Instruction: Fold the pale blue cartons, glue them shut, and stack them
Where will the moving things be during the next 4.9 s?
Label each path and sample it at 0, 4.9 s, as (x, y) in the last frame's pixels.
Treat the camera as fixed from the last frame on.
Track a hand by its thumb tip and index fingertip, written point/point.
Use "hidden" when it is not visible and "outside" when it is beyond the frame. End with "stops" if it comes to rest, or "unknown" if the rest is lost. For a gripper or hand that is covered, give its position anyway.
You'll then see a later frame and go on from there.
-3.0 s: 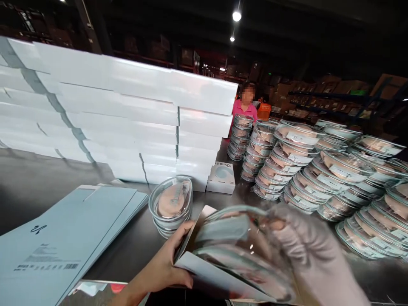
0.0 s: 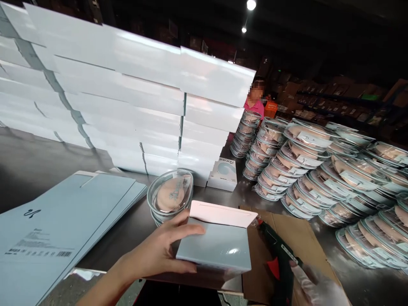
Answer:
pale blue carton: (215, 242) (231, 166)
pale blue carton: (48, 231) (200, 266)
left hand: (196, 269)/(206, 234) (193, 292)/(198, 256)

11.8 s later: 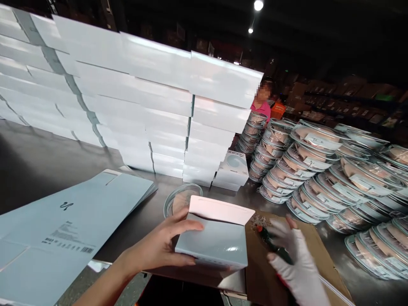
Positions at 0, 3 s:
green hot glue gun: (275, 246) (310, 279)
pale blue carton: (214, 238) (249, 159)
pale blue carton: (64, 228) (218, 243)
left hand: (197, 259)/(205, 232) (195, 250)/(199, 215)
right hand: (272, 258)/(282, 225) (255, 253)/(270, 213)

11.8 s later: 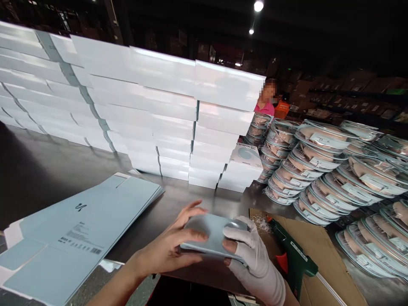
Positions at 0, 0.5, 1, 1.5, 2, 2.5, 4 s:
pale blue carton: (214, 235) (237, 179) (251, 148) (255, 148) stops
pale blue carton: (80, 228) (80, 228) (87, 227) (159, 259) (208, 280) (231, 243) (208, 268)
left hand: (198, 252)/(205, 244) (193, 234)/(196, 214) (101, 197)/(79, 203) (119, 244)/(113, 241) (184, 290)/(197, 252) (187, 218)/(201, 201) (196, 289)/(206, 256)

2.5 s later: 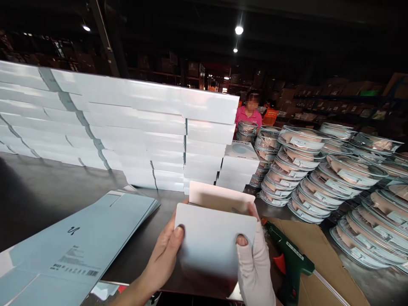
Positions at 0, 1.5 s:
pale blue carton: (215, 238) (201, 270)
left hand: (178, 223)/(193, 208) (193, 295)/(200, 260)

